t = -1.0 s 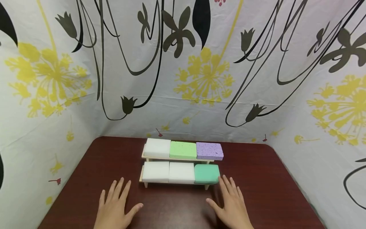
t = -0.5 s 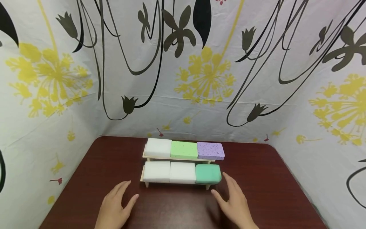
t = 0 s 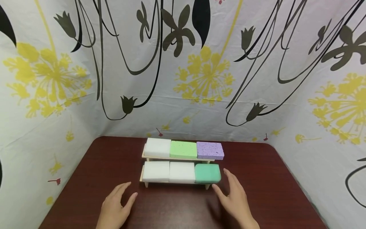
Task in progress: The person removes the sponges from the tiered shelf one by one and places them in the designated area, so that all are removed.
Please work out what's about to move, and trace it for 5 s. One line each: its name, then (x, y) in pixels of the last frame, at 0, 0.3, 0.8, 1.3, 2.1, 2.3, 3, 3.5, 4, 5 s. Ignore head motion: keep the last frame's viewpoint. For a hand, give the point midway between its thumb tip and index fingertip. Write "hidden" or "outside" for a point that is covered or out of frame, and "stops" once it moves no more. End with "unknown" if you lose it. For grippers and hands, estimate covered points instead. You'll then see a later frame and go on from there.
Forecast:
purple speckled sponge: (210, 150) (210, 150) (210, 150) (210, 150) (210, 150) (210, 150) (210, 150) (210, 150) (210, 150) (227, 148)
left hand: (137, 187) (137, 187) (138, 183) (138, 182) (139, 179) (140, 179) (144, 176) stops
right hand: (222, 176) (221, 174) (223, 169) (225, 163) (226, 156) (225, 154) (223, 153) (220, 151) (219, 149) (236, 149)

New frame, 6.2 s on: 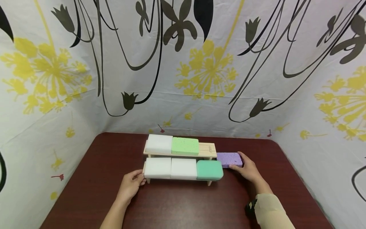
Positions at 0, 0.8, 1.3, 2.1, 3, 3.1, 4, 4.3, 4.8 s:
right hand: (237, 158) (238, 154) (233, 144) (223, 143) (213, 144) (212, 144) (198, 147) stops

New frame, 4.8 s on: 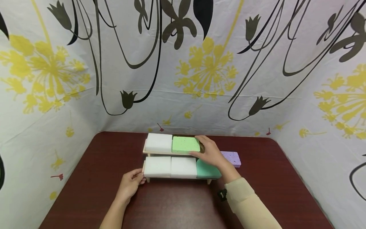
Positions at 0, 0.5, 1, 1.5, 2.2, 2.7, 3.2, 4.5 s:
light green sponge: (186, 144) (190, 144) (198, 144) (205, 144) (212, 144) (216, 145) (221, 145) (235, 148)
right hand: (195, 145) (200, 144) (207, 144) (215, 143) (222, 144) (226, 145) (231, 145) (245, 147)

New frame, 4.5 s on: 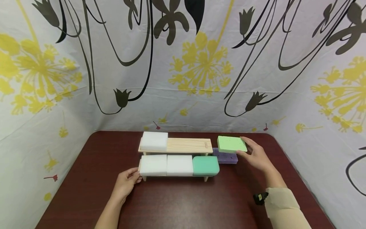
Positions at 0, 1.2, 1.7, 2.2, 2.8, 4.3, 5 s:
light green sponge: (232, 144) (244, 150) (249, 152) (252, 155) (250, 155) (246, 157) (246, 157)
right hand: (242, 144) (254, 149) (259, 151) (260, 153) (261, 151) (238, 142) (211, 138)

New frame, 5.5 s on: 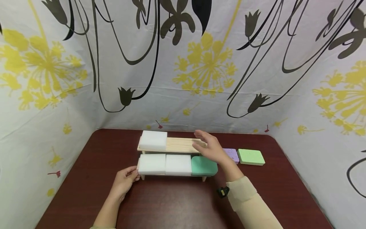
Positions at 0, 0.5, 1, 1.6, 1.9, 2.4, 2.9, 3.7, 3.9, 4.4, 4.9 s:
white sponge: (154, 140) (154, 140) (154, 140) (154, 140) (154, 140) (153, 141) (163, 139) (176, 139) (180, 140) (190, 142) (197, 144)
right hand: (197, 138) (188, 140) (180, 140) (170, 139) (166, 139) (165, 139) (174, 138) (188, 139) (192, 140) (202, 143) (209, 145)

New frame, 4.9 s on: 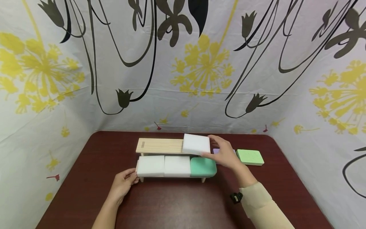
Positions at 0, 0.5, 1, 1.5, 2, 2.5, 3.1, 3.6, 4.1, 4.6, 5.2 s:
white sponge: (196, 144) (202, 146) (208, 147) (217, 150) (225, 153) (232, 156) (232, 166) (230, 170) stops
right hand: (208, 145) (213, 147) (219, 149) (228, 151) (235, 154) (243, 156) (242, 165) (241, 169) (241, 168) (239, 163) (233, 161)

